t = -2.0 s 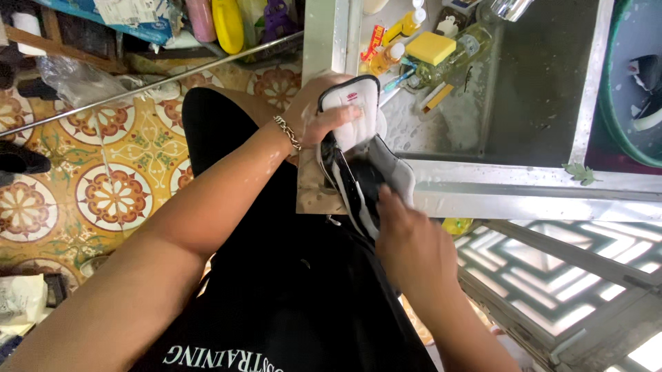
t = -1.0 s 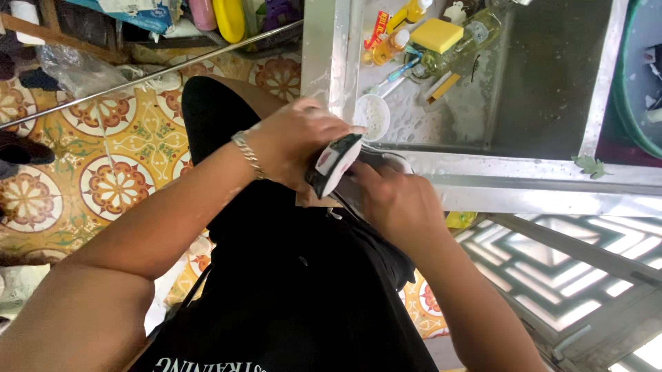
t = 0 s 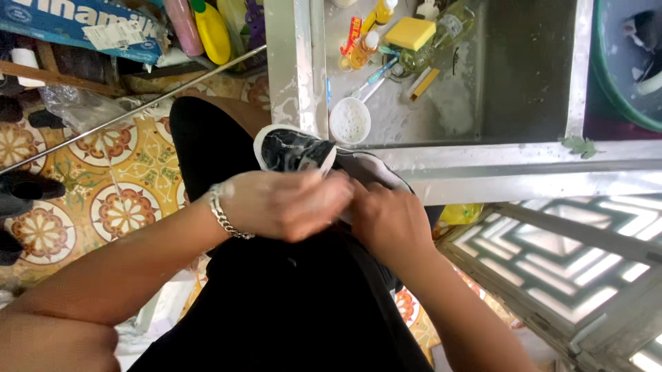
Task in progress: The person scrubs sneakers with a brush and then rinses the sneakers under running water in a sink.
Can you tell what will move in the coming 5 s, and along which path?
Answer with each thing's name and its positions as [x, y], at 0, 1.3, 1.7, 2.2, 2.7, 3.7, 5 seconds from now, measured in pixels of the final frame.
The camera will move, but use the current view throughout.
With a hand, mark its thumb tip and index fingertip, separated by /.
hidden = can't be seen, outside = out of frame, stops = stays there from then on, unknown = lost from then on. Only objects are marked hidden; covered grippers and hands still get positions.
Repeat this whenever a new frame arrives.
black and white sneaker: [323, 163] [334, 178] [333, 177] [333, 182] [335, 178] [330, 176] [328, 176]
black scrub brush: hidden [341, 176] [341, 176] [354, 193] [361, 203] [339, 174] [338, 171]
left hand: [335, 221]/[345, 198] [302, 182]/[323, 147] [302, 196]/[324, 144] [303, 202]/[329, 146] [299, 207]/[333, 141] [295, 199]/[326, 142] [298, 201]/[332, 143]
right hand: [350, 201]/[339, 181] [370, 196]/[356, 185] [367, 192]/[358, 185] [379, 204]/[369, 199] [393, 227]/[374, 205] [373, 202]/[357, 183] [361, 189]/[360, 183]

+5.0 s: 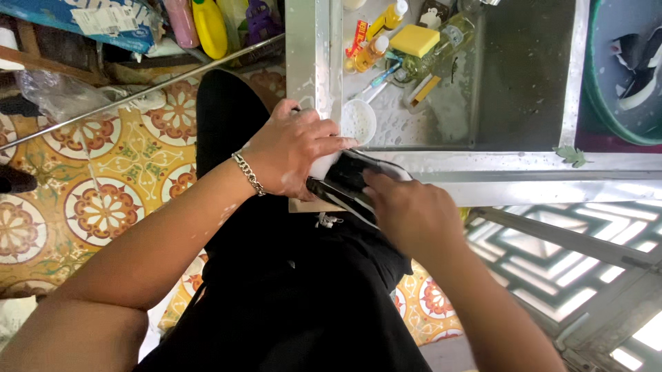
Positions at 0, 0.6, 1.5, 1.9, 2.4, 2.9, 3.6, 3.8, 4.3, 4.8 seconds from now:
black and white sneaker: [343, 178] [348, 182] [342, 176] [341, 182] [353, 185] [368, 174] [362, 145] [358, 153] [337, 186] [345, 191]
black scrub brush: [355, 174] [371, 189] [352, 173] [355, 188] [433, 215] [472, 175] [464, 85] [433, 33] [398, 93] [426, 108]
left hand: [311, 202]/[350, 145] [316, 208]/[352, 150] [314, 202]/[347, 146] [310, 209]/[351, 145] [307, 209]/[352, 146] [301, 151]/[335, 136] [365, 203]/[331, 165] [343, 177]/[320, 158] [301, 201]/[303, 89] [313, 127]/[305, 95]
right hand: [379, 192]/[376, 186] [396, 203]/[385, 192] [374, 190]/[370, 186] [378, 206]/[373, 189] [462, 245]/[465, 213] [429, 187]/[434, 200] [397, 118]/[421, 109] [372, 101]/[400, 80] [412, 124]/[404, 138] [433, 137]/[441, 116]

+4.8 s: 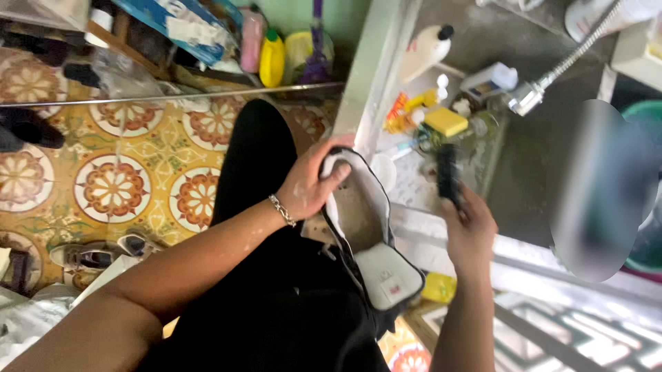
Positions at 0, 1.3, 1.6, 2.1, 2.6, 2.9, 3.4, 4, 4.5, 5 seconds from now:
black and white sneaker: [364, 227] [373, 220] [378, 236] [355, 217] [354, 215] [353, 212] [359, 214] [355, 208] [358, 217] [354, 211]
black scrub brush: [448, 178] [459, 167] [389, 206] [361, 200] [356, 196] [355, 193] [361, 202] [354, 190] [365, 213] [355, 194]
left hand: [353, 166]/[354, 138] [383, 154]/[383, 143] [370, 162]/[378, 147] [338, 225]/[370, 168] [336, 219]/[363, 169] stops
right hand: [449, 204]/[459, 188] [464, 188]/[469, 180] [415, 240]/[418, 221] [371, 226]/[372, 212] [366, 225]/[366, 206] [368, 226]/[366, 203] [380, 228]/[373, 217] [370, 226]/[363, 202] [378, 233]/[373, 223] [375, 223]/[362, 212]

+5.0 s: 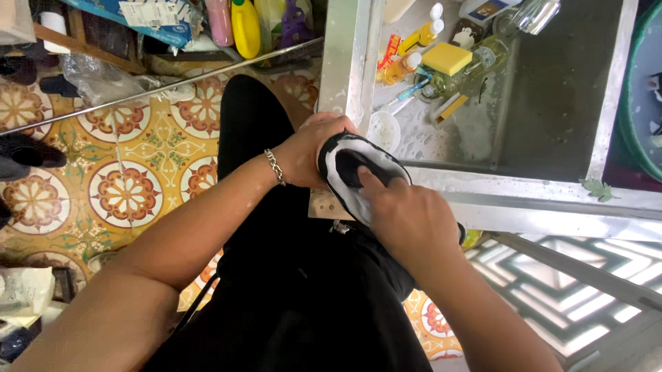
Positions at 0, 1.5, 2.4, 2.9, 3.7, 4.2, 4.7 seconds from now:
black scrub brush: [354, 169] [354, 177] [373, 193] [354, 170] [355, 168] [380, 187] [372, 177]
right hand: [380, 197]/[365, 187] [369, 202]/[363, 190] [387, 214]/[377, 200] [381, 199]/[368, 183] [377, 197]/[370, 188] [400, 205]/[390, 199] [395, 198]/[388, 190]

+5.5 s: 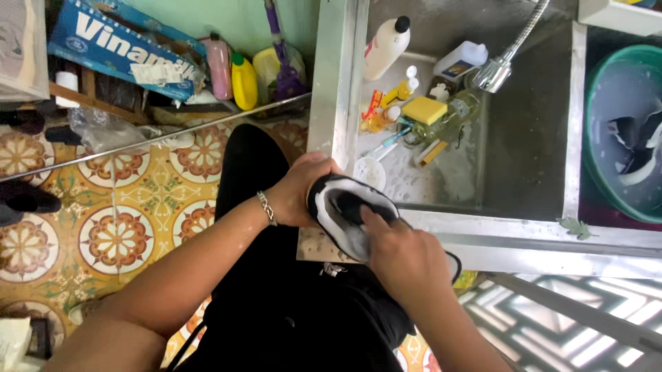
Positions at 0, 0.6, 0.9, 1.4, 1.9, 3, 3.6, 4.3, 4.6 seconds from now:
black and white sneaker: [352, 220] [353, 222] [352, 220] [355, 223] [349, 217] [357, 200] [358, 210] [365, 194] [383, 179]
black scrub brush: [355, 210] [362, 222] [348, 210] [362, 215] [341, 201] [430, 198] [434, 202] [440, 206] [435, 209]
left hand: [337, 231]/[342, 185] [336, 229]/[342, 179] [339, 227]/[342, 167] [330, 228]/[341, 177] [335, 228]/[342, 178] [318, 236]/[297, 202] [333, 268]/[311, 229] [328, 268]/[325, 236] [379, 262]/[352, 223]
right hand: [380, 241]/[367, 217] [382, 240]/[371, 232] [372, 233]/[364, 228] [386, 238]/[372, 227] [367, 222]/[353, 214] [434, 201]/[440, 195] [407, 180]/[411, 170] [439, 239]/[458, 213] [439, 239]/[457, 217]

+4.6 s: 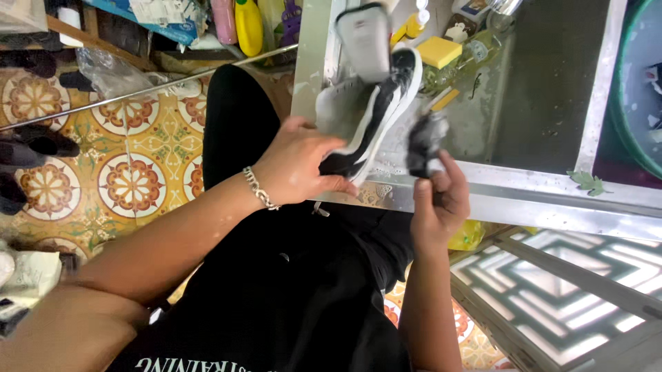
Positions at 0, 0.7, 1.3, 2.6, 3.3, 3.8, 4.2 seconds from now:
black and white sneaker: [367, 109] [366, 103] [362, 109] [374, 103] [456, 49] [486, 43] [490, 43]
black scrub brush: [424, 147] [364, 165] [455, 104] hidden hidden hidden hidden
left hand: [357, 196]/[335, 158] [365, 183]/[352, 157] [340, 166]/[327, 134] [359, 139]/[352, 124] [444, 72]/[436, 53] [481, 48]/[452, 55] [492, 18]/[464, 44]
right hand: [426, 179]/[448, 155] [378, 185]/[383, 170] [463, 124]/[466, 117] [456, 49]/[463, 32] [467, 27]/[504, 26] [483, 21]/[535, 28] [485, 17]/[535, 34]

